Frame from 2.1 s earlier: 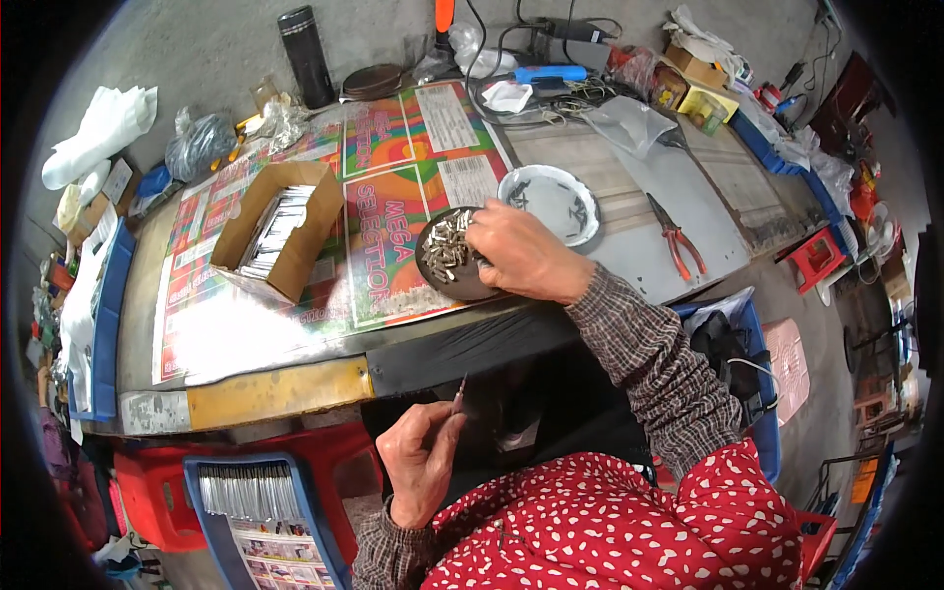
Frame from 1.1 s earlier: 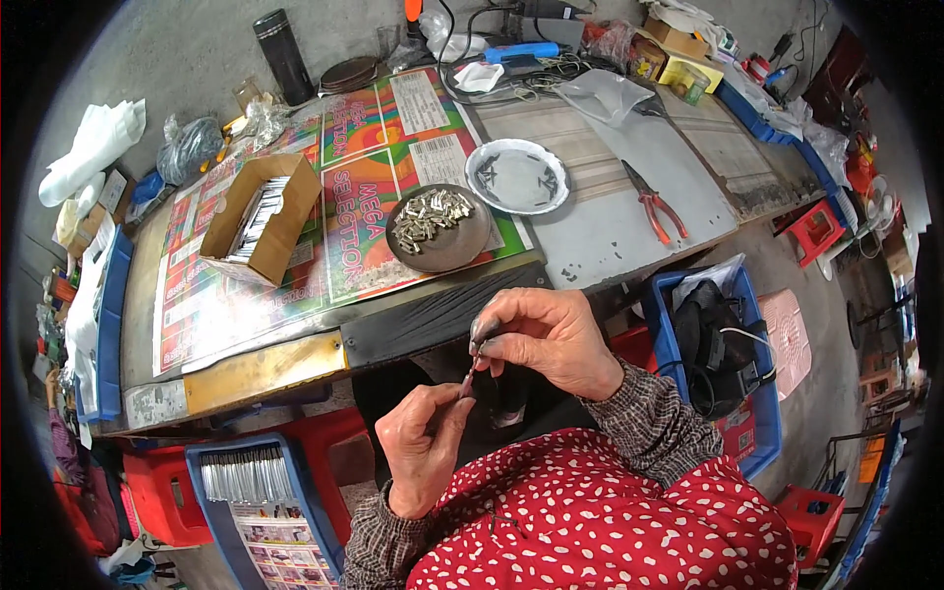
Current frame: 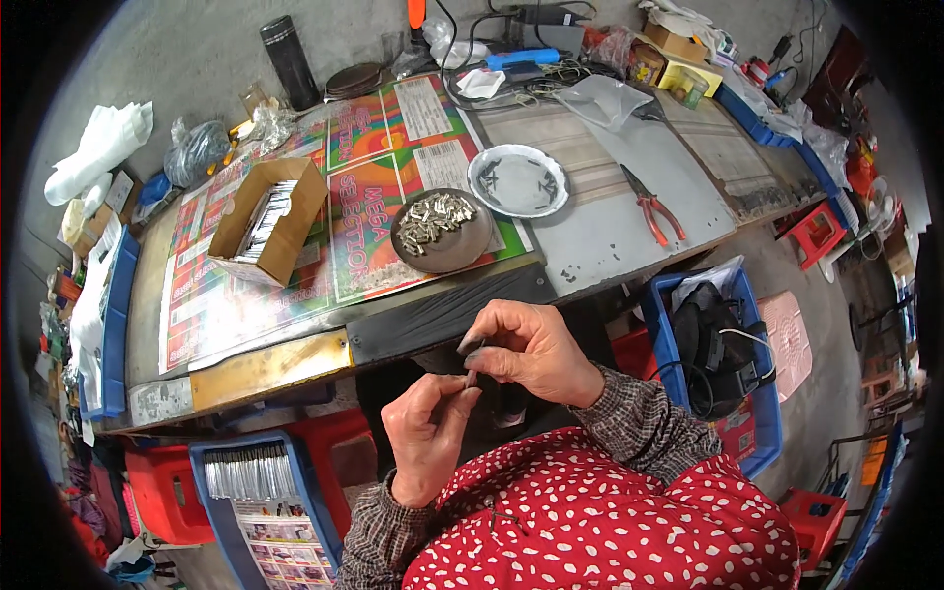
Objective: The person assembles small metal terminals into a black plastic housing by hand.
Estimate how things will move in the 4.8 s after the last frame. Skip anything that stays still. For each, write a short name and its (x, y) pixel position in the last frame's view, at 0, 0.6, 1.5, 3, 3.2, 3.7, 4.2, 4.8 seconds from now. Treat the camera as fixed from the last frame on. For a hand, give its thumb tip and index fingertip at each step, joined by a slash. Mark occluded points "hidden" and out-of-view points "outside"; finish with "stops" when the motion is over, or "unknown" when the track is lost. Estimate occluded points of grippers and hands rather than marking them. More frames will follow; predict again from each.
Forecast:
right hand: (467, 359)/(475, 355) (471, 375)/(480, 365) (474, 372)/(483, 362) (468, 375)/(490, 368) (457, 359)/(475, 357) (460, 364)/(480, 361) (460, 375)/(477, 371) (481, 353)/(478, 347)

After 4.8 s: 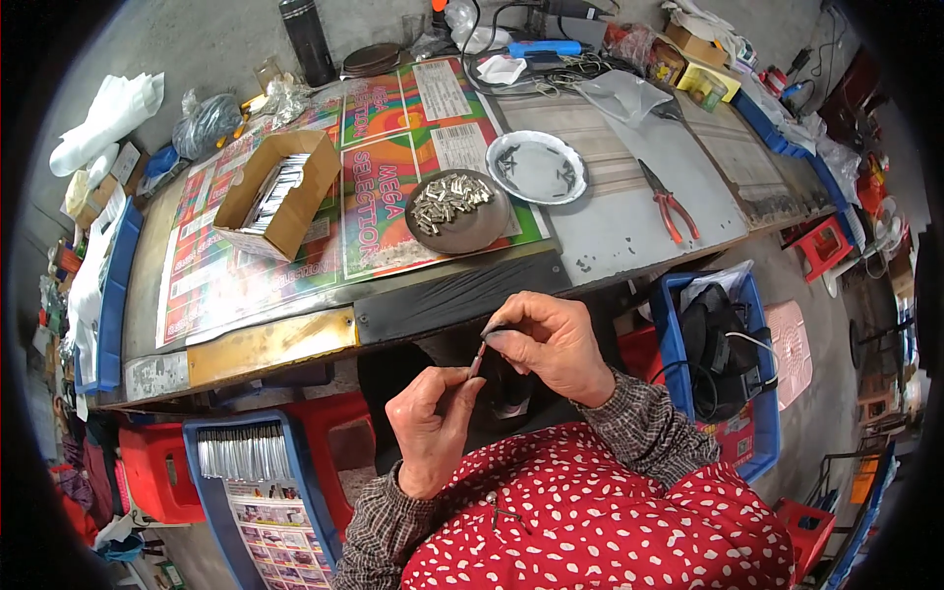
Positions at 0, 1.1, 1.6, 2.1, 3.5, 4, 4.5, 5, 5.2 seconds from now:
slim silver metal rod: (475, 367) (229, 456) hidden hidden hidden hidden hidden hidden hidden
slim silver metal rod: hidden hidden hidden hidden hidden (258, 179) (342, 290) (455, 327) (462, 337)
left hand: (476, 382)/(465, 378) (239, 456)/(235, 453) (224, 462)/(224, 464) (215, 409)/(209, 402) (272, 204)/(271, 202) (239, 191)/(239, 181) (364, 279)/(360, 265) (450, 344)/(450, 335) (457, 356)/(456, 347)

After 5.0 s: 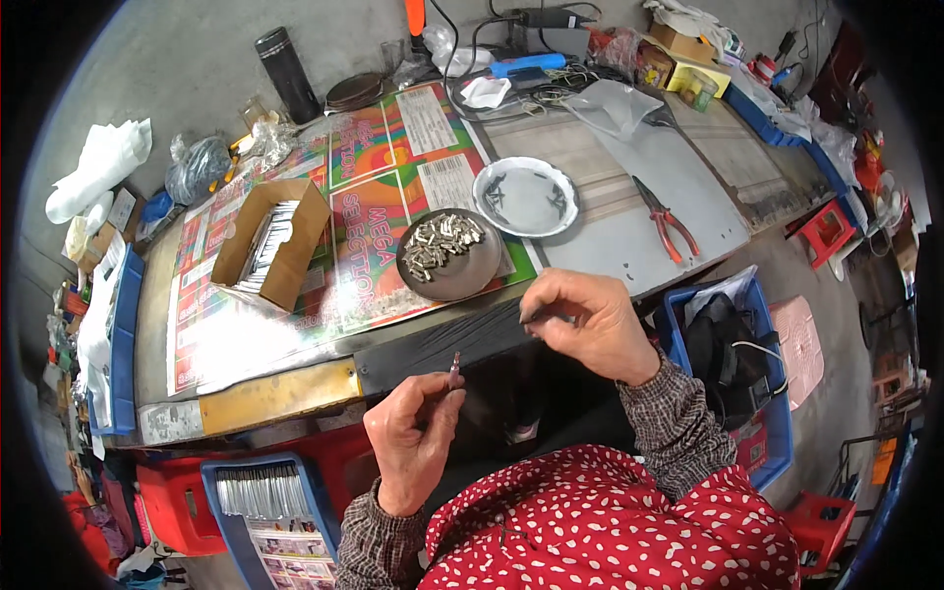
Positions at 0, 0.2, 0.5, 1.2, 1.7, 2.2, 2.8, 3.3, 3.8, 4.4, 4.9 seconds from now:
slim silver metal rod: (454, 375) (462, 384) (466, 395) (553, 573) (571, 580) (570, 581) (571, 583) (529, 494) (502, 432) (502, 428) (495, 419)
small dark pin insert: (527, 327) (522, 341) (524, 346) hidden hidden hidden hidden (535, 432) (513, 426) (511, 424) (501, 411)
left hand: (450, 391)/(450, 383) (458, 403)/(456, 394) (462, 416)/(457, 404) outside/(576, 588) outside outside outside (512, 485)/(522, 468) (494, 444)/(492, 430) (489, 439)/(489, 427) (486, 429)/(484, 419)
right hand: (537, 325)/(527, 308) (532, 347)/(518, 328) (524, 355)/(513, 333) (524, 360)/(522, 350) (534, 369)/(529, 358) (534, 374)/(530, 366) (532, 380)/(529, 372) (542, 420)/(536, 411) (524, 418)/(516, 408) (520, 415)/(516, 405) (511, 403)/(511, 396)

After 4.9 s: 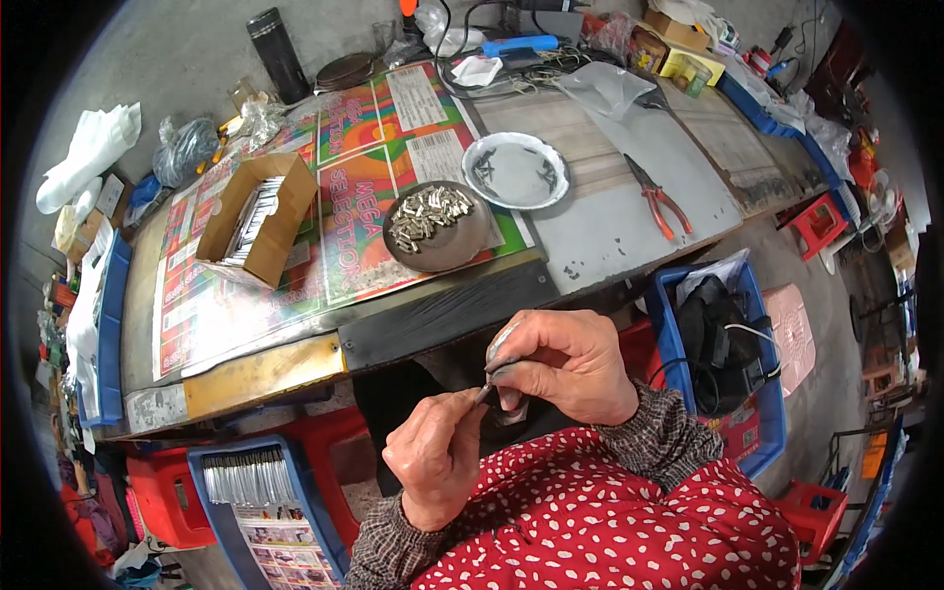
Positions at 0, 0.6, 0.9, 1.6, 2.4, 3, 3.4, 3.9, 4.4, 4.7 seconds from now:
slim silver metal rod: (484, 394) (462, 377) (430, 366) (424, 367) (463, 388) (473, 397) (482, 406) (459, 388) (464, 391) (473, 395)
small silver metal sleeve: hidden hidden hidden hidden (472, 348) (476, 379) (485, 395) hidden hidden hidden
small dark pin insert: (490, 382) (469, 363) (439, 345) (433, 346) (476, 363) hidden hidden hidden hidden hidden
left hand: (474, 404)/(472, 393) (454, 390)/(450, 378) (428, 381)/(421, 372) (422, 381)/(415, 373) (461, 404)/(453, 395) (473, 410)/(466, 400) (483, 421)/(474, 412) (456, 394)/(452, 390) (465, 393)/(460, 393) (468, 403)/(458, 399)
right hand: (500, 374)/(500, 366) (474, 357)/(474, 344) (473, 258)/(473, 248) (470, 216)/(472, 211) (484, 342)/(473, 330) (483, 378)/(477, 367) (487, 396)/(486, 382) (454, 376)/(468, 370) (459, 378)/(474, 372) (464, 379)/(474, 372)

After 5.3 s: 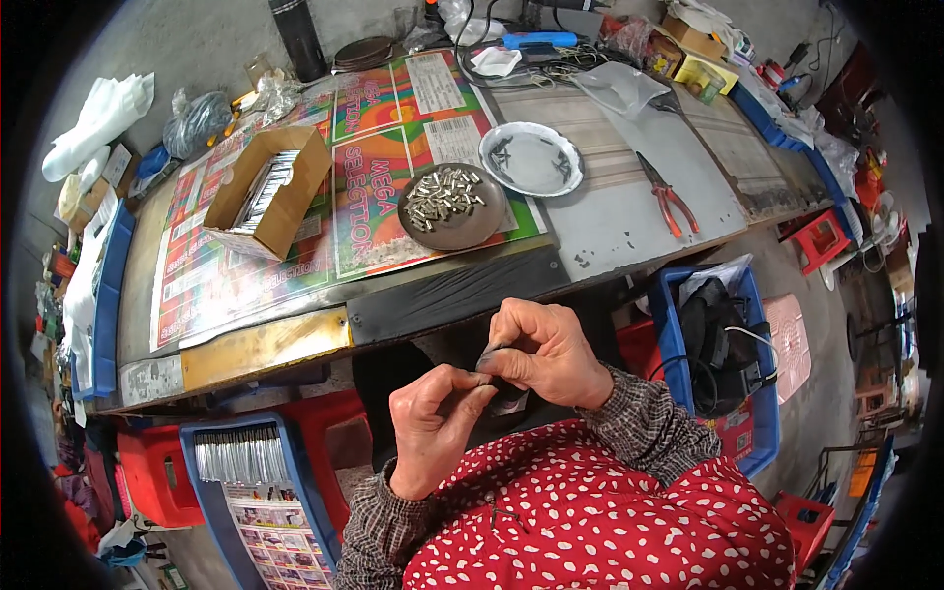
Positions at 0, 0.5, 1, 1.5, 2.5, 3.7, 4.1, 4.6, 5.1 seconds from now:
slim silver metal rod: (485, 379) (482, 381) (479, 381) (470, 368) (469, 374) (217, 465) hidden hidden hidden
left hand: (484, 389)/(474, 381) (479, 385)/(470, 382) (482, 390)/(471, 389) (469, 383)/(458, 379) (469, 388)/(461, 384) (228, 460)/(225, 464) (224, 467)/(226, 469) (225, 427)/(223, 422) (216, 359)/(213, 355)
right hand: (477, 360)/(495, 356) (475, 360)/(494, 355) (470, 361)/(491, 358) (481, 352)/(479, 335) (487, 345)/(481, 334) (477, 348)/(482, 343) (477, 338)/(481, 333) (559, 208)/(563, 201) (559, 168)/(563, 164)

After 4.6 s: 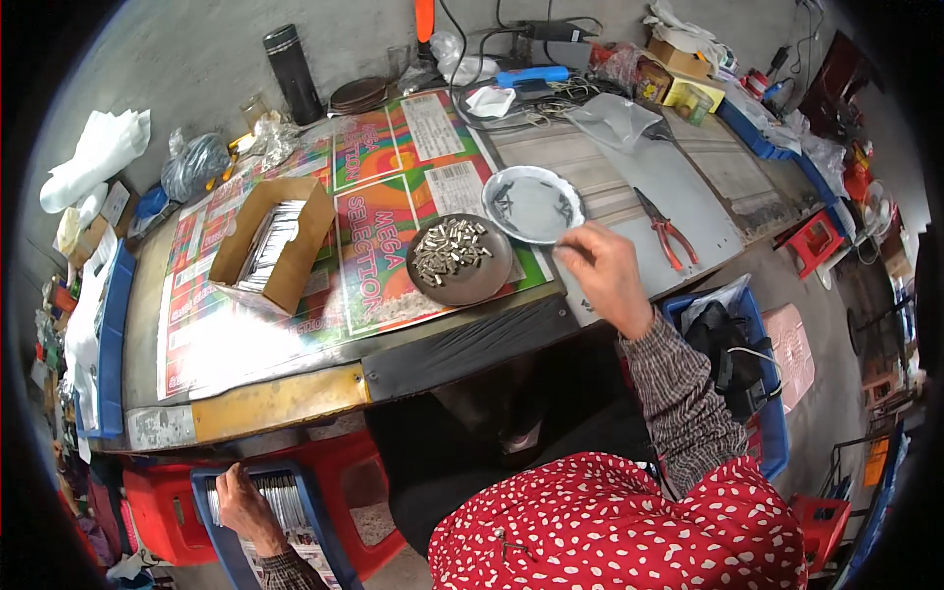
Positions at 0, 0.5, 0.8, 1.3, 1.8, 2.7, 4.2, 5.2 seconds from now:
slim silver metal rod: hidden hidden hidden hidden hidden (281, 272) (596, 555) (598, 559)
small dark pin insert: hidden hidden hidden (548, 230) (547, 234) (555, 279) (543, 382) hidden
left hand: (238, 473)/(236, 468) (229, 410)/(226, 407) (233, 320)/(230, 316) (279, 216)/(290, 209) (290, 215)/(296, 206) (293, 269)/(298, 266) outside outside
right hand: (563, 253)/(566, 245) (559, 210)/(564, 205) (559, 217)/(568, 210) (550, 237)/(556, 225) (551, 240)/(554, 228) (557, 285)/(555, 274) (549, 378)/(546, 368) unknown

